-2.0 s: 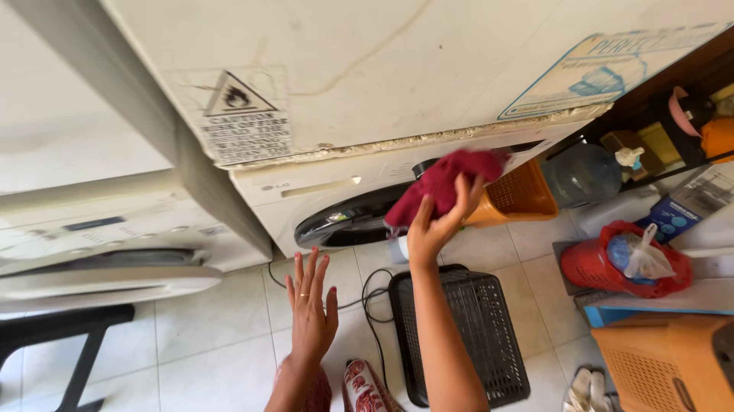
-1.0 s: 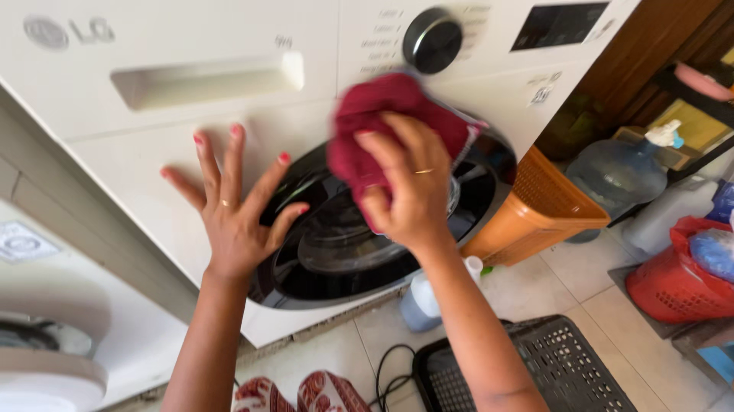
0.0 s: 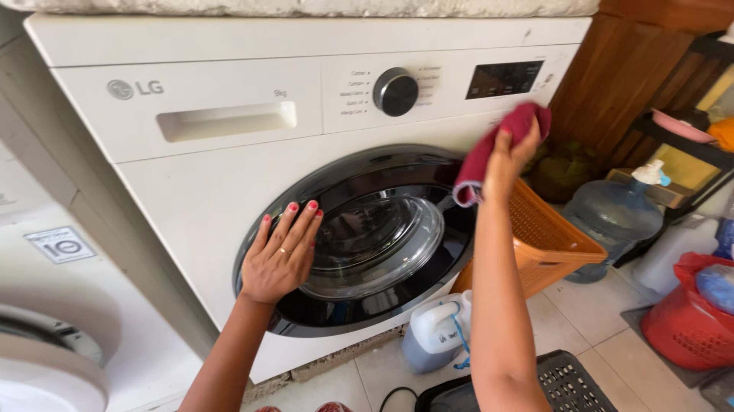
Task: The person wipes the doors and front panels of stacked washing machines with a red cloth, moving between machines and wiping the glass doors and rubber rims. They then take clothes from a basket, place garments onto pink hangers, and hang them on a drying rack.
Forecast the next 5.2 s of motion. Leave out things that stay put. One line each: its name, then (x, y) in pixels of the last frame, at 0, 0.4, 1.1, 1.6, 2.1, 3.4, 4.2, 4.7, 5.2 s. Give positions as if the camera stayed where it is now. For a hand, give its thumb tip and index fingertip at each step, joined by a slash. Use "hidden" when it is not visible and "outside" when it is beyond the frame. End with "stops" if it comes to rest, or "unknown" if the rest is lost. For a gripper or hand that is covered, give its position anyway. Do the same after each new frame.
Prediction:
dark red cleaning cloth: (502, 144) (514, 102) (243, 97) (359, 140) (481, 164) (448, 242) (401, 214) (331, 245) (407, 269)
left hand: (307, 236)/(318, 207) (310, 236)/(320, 206) (350, 259)/(319, 207) (353, 270)/(328, 218) (333, 269)/(319, 225) (301, 252)/(322, 234) (321, 267)/(323, 238) (329, 285)/(313, 237) (333, 276)/(322, 231)
right hand: (499, 113)/(531, 92) (497, 90)/(535, 56) (236, 152)/(192, 136) (339, 170)/(328, 147) (459, 186)/(483, 159) (434, 255)/(432, 229) (395, 230)/(383, 218) (303, 263)/(310, 244) (388, 279)/(386, 246)

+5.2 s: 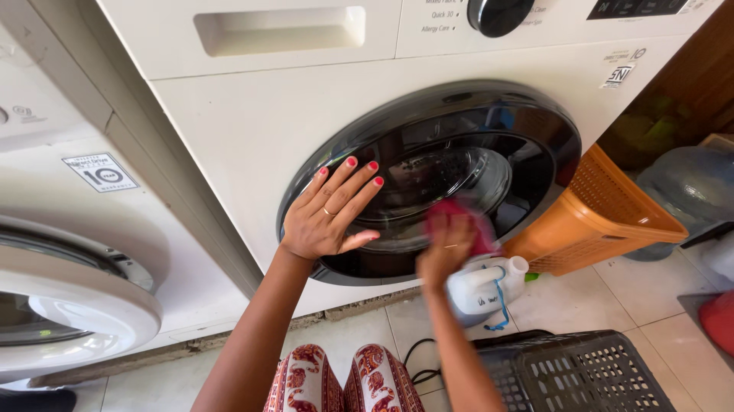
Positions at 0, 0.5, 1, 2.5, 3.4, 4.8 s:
dark red cleaning cloth: (459, 227) (428, 169) (438, 180) (447, 206) (558, 177) (408, 278)
left hand: (384, 227)/(376, 176) (388, 234)/(381, 171) (384, 225)/(380, 176) (382, 227)/(379, 184) (369, 216)/(373, 188) (339, 200)/(360, 184)
right hand: (435, 235)/(439, 200) (403, 159)/(451, 152) (432, 180)/(452, 145) (414, 210)/(429, 171) (533, 170)/(603, 155) (395, 290)/(387, 273)

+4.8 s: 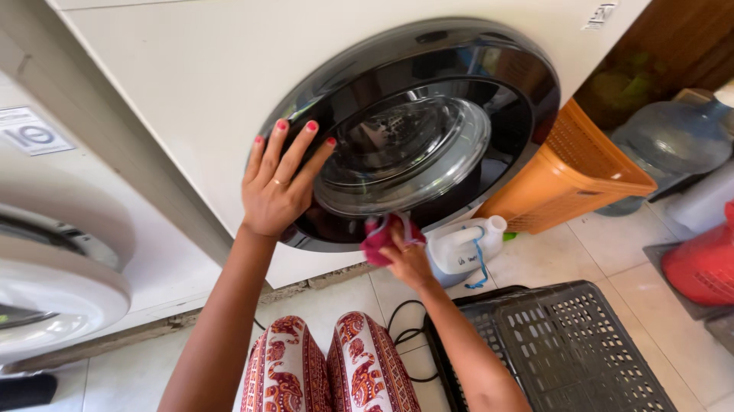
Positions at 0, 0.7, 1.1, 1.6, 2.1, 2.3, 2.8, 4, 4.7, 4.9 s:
dark red cleaning cloth: (388, 238) (472, 58) (476, 203) (311, 235) (419, 36) (548, 74) (359, 96) (480, 60) (513, 74) (514, 149)
left hand: (309, 153)/(330, 134) (304, 162)/(324, 144) (303, 160)/(321, 140) (325, 198)/(315, 136) (275, 173)/(261, 129) (295, 163)/(310, 135) (311, 161)/(313, 133) (303, 166)/(305, 133) (295, 167)/(305, 141) (295, 168)/(306, 143)
right hand: (375, 251)/(366, 234) (442, 92)/(479, 45) (501, 173)/(526, 192) (280, 233)/(315, 201) (380, 83)/(411, 33) (545, 61)/(600, 37) (355, 149)/(351, 107) (446, 85)/(491, 58) (447, 94)/(489, 65) (469, 147)/(516, 124)

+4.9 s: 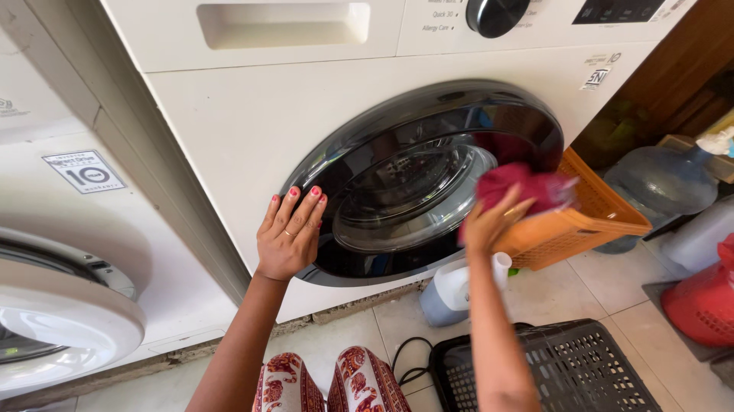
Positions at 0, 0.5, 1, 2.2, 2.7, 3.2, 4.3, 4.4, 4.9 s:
dark red cleaning cloth: (518, 192) (400, 177) (366, 207) (448, 241) (346, 186) (557, 168) (376, 216) (353, 226) (547, 223)
left hand: (318, 208)/(330, 185) (317, 210)/(329, 187) (316, 212)/(328, 191) (311, 210)/(326, 187) (315, 216)/(314, 198) (313, 213)/(311, 189) stops
right hand: (475, 189)/(520, 169) (373, 172)/(406, 155) (354, 195)/(380, 174) (425, 231)/(449, 215) (335, 212)/(362, 179) (529, 166)/(570, 156) (359, 227)/(371, 202) (337, 243)/(346, 217) (528, 211)/(558, 200)

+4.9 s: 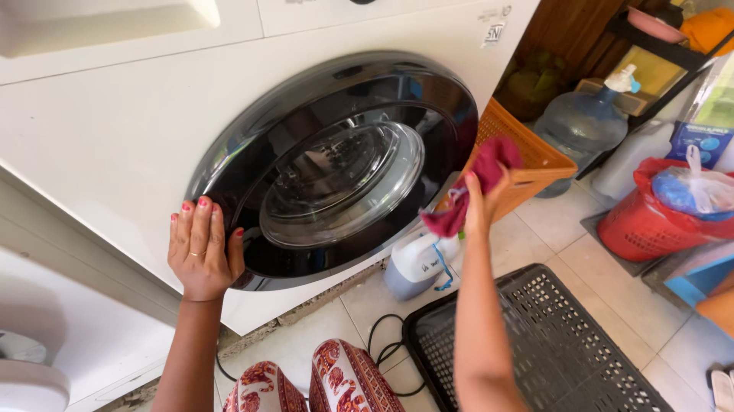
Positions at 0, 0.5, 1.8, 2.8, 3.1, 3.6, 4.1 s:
dark red cleaning cloth: (479, 181) (481, 210) outside outside (201, 237) outside (108, 380)
round black-rimmed glass washer door: (338, 177) (350, 185) hidden outside outside outside outside
left hand: (239, 216)/(220, 191) (241, 221)/(210, 191) outside outside outside unknown
right hand: (460, 173)/(486, 157) (478, 183)/(482, 171) outside outside (200, 249)/(189, 222) outside (131, 362)/(124, 326)

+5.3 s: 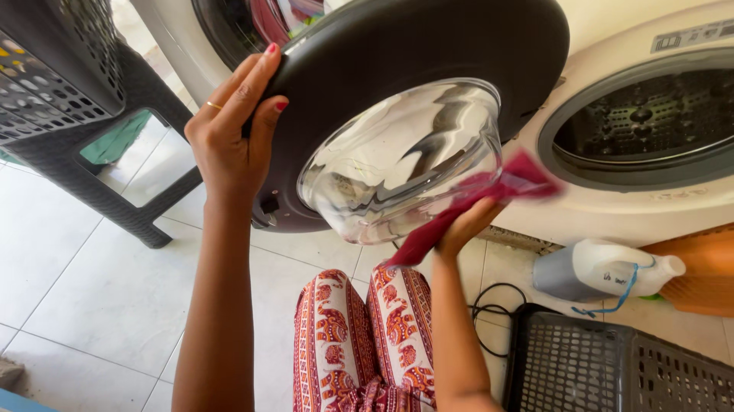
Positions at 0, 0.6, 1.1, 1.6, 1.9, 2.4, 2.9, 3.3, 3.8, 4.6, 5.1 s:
dark red cleaning cloth: (482, 197) (435, 225) (401, 246) (444, 223) (383, 67) (544, 108) (347, 275) (507, 181) (611, 173) (411, 147) (367, 157)
round black-rimmed glass washer door: (401, 126) (400, 126) (399, 124) (403, 120) (399, 121) (405, 133) (400, 136) (392, 141) (395, 134) (395, 130) (395, 122)
left hand: (285, 92)/(268, 55) (279, 89)/(262, 59) (281, 84)/(267, 53) (290, 90)/(275, 49) (266, 103)/(268, 55) (286, 120)/(271, 75) (293, 114)/(274, 68) (302, 125)/(285, 71) (302, 125)/(284, 70) (299, 123)/(283, 68) (287, 106)/(275, 55)
right hand: (494, 187)/(502, 167) (445, 196)/(458, 182) (402, 195)/(406, 187) (418, 199)/(442, 163) (367, 139)/(386, 86) (504, 108)/(528, 79) (348, 218)/(347, 207) (454, 166)/(486, 127) (619, 158)/(612, 143) (405, 168)/(402, 126) (379, 180)/(371, 159)

